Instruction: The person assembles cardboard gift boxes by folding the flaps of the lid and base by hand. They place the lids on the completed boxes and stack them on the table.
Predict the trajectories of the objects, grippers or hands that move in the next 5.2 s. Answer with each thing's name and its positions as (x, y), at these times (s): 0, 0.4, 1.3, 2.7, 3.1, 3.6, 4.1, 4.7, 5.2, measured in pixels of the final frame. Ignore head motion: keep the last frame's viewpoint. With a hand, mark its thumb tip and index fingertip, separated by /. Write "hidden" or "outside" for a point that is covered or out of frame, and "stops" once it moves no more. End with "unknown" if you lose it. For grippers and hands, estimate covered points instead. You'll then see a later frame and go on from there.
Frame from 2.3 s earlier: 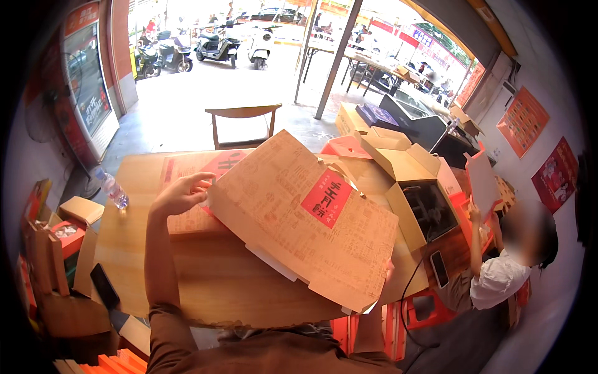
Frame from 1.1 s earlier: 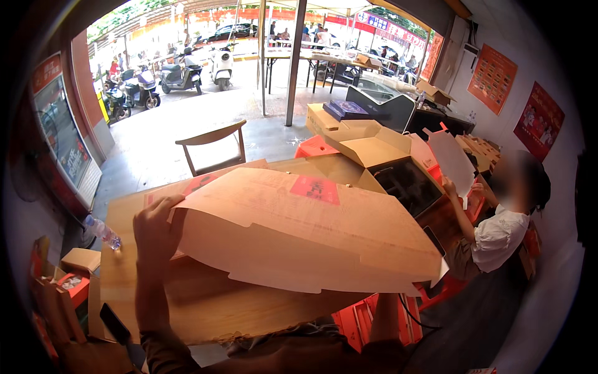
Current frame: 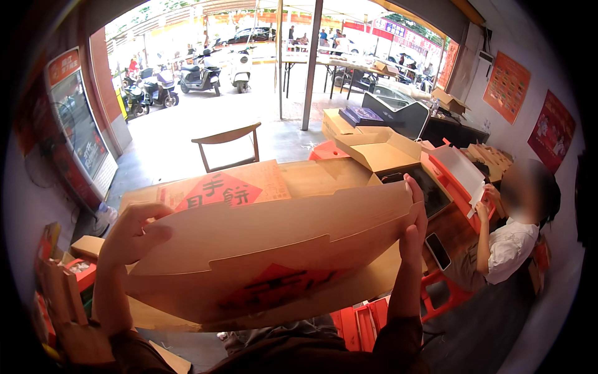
brown cardboard gift carrier box with red labels: (280, 254) (261, 260) (268, 262) (259, 278) (242, 286) (244, 274) (239, 293) (205, 319) (220, 306)
left hand: (168, 230)/(177, 225) (173, 226)/(185, 212) (160, 229)/(173, 209) (173, 283)/(185, 277) (175, 291)/(186, 247) (184, 256)/(180, 231) (165, 263)/(169, 248) (158, 334)/(149, 328) (151, 294)/(128, 269)
right hand: (412, 224)/(409, 178) (413, 208)/(407, 173) (351, 262)/(365, 230) (399, 249)/(414, 235) (395, 251)/(412, 236) (403, 242)/(418, 230) (228, 280)/(201, 241) (213, 308)/(176, 288) (227, 280)/(184, 249)

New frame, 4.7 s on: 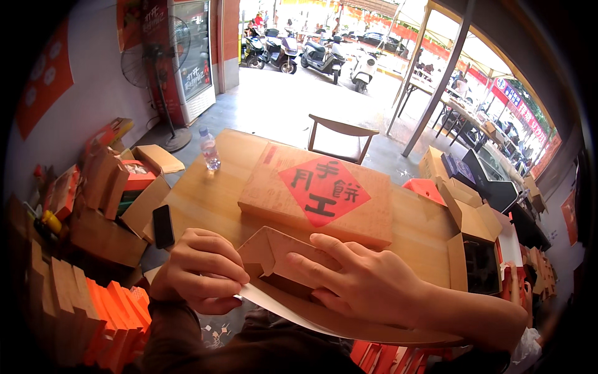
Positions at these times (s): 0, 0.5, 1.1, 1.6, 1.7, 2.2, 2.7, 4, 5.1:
brown cardboard gift carrier box with red labels: (313, 304) (337, 297) (362, 293) (368, 282) (368, 282) (366, 286) (368, 292) (371, 298) (376, 290)
left hand: (243, 297)/(240, 289) (258, 253)/(255, 218) (278, 254)/(278, 204) (288, 264)/(284, 226) (293, 260)/(291, 230) (288, 263)/(288, 251) (293, 281)/(287, 265) (306, 274)/(300, 236) (304, 275)/(294, 211)
right hand: (318, 294)/(294, 260) (350, 275)/(322, 227) (318, 237)/(320, 223) (304, 204)/(312, 204) (303, 203)/(312, 205) (299, 205)/(298, 202) (321, 240)/(322, 232) (342, 258)/(332, 244) (358, 257)/(327, 216)

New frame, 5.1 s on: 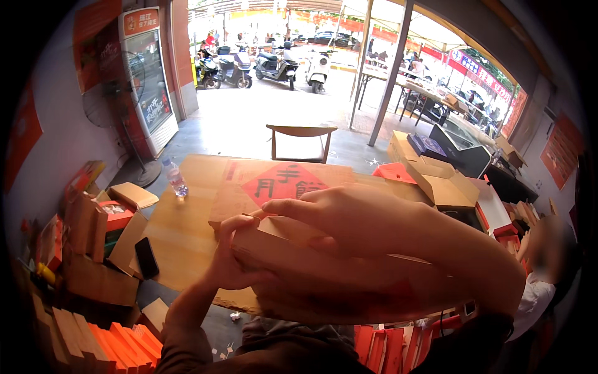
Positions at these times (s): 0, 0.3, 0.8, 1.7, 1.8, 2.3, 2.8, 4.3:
brown cardboard gift carrier box with red labels: (341, 276) (339, 267) (334, 250) (348, 246) (348, 248) (348, 249) (349, 246) (342, 246)
left hand: (273, 276)/(248, 218) (231, 260)/(200, 205) (187, 245)/(189, 197) (219, 218)/(227, 202) (241, 217)/(252, 205) (320, 202)/(337, 188) (356, 194)/(344, 197) (380, 192)/(362, 196)
right hand: (308, 247)/(270, 214) (467, 222)/(477, 182) (441, 235)/(445, 209) (447, 242)/(442, 208) (447, 242)/(441, 208) (443, 243)/(439, 211) (440, 245)/(440, 213) (419, 254)/(437, 225)

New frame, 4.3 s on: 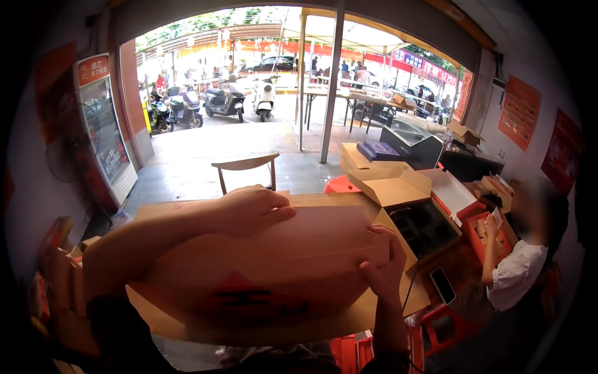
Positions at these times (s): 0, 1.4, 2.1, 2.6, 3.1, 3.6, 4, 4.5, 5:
brown cardboard gift carrier box with red labels: (266, 271) (273, 282) (273, 281) (271, 280) (269, 279) (270, 277) (270, 280) (274, 273) (250, 271)
left hand: (291, 213)/(279, 220) (339, 244)/(342, 228) (353, 227)/(356, 220) (357, 224)/(359, 216) (365, 232)/(368, 229) (351, 250)/(369, 246) (338, 252)/(366, 238) (268, 246)/(294, 232) (145, 272)/(139, 244)
right hand: (352, 265)/(370, 231) (368, 259)/(373, 241) (367, 260)/(370, 248) (363, 262)/(364, 259) (342, 273)/(352, 265) (344, 272)/(370, 248) (341, 277)/(357, 237) (353, 273)/(368, 237) (386, 272)/(393, 236)

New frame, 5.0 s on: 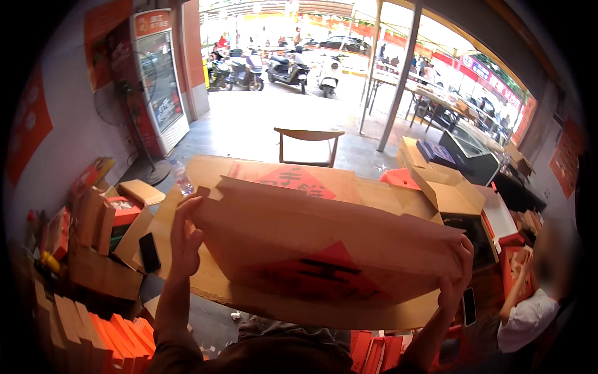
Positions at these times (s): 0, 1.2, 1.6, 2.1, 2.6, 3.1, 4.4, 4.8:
brown cardboard gift carrier box with red labels: (322, 248) (326, 228) (322, 228) (318, 234) (319, 232) (320, 234) stops
left hand: (199, 229)/(197, 197) (217, 189)/(241, 158) (221, 185)/(222, 156) (230, 197)/(224, 157) (232, 198)/(221, 163) (227, 192)/(229, 171) (220, 218)/(246, 181) (225, 208)/(249, 197)
right hand: (441, 276)/(452, 243) (455, 246)/(455, 229) (462, 246)/(463, 230) (464, 248)/(464, 230) (463, 249)/(462, 230) (463, 254)/(464, 235) (463, 254)/(461, 232) (464, 258)/(464, 236)

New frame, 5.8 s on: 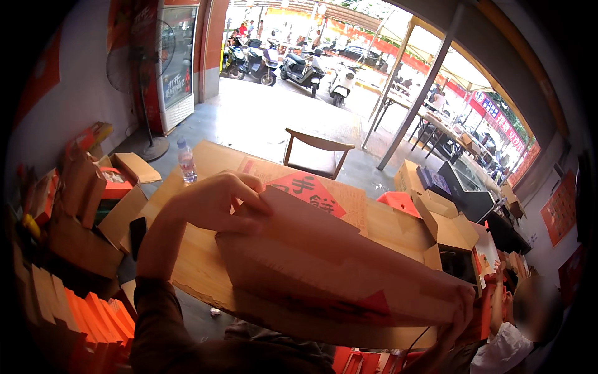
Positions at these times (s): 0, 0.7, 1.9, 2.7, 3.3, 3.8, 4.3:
brown cardboard gift carrier box with red labels: (332, 266) (337, 265) (369, 283) (354, 283) stops
left hand: (257, 228)/(269, 215) (262, 219)/(265, 212) (253, 207)/(265, 207) (273, 244)/(291, 229) (293, 254)/(324, 234) (295, 252)/(332, 247) (287, 259)/(316, 272)
right hand: (460, 310)/(460, 288) (457, 310)/(457, 290) (452, 286)/(457, 265) (448, 295)/(450, 273) (433, 294)/(440, 272) (430, 290)/(438, 269) (435, 291)/(438, 272)

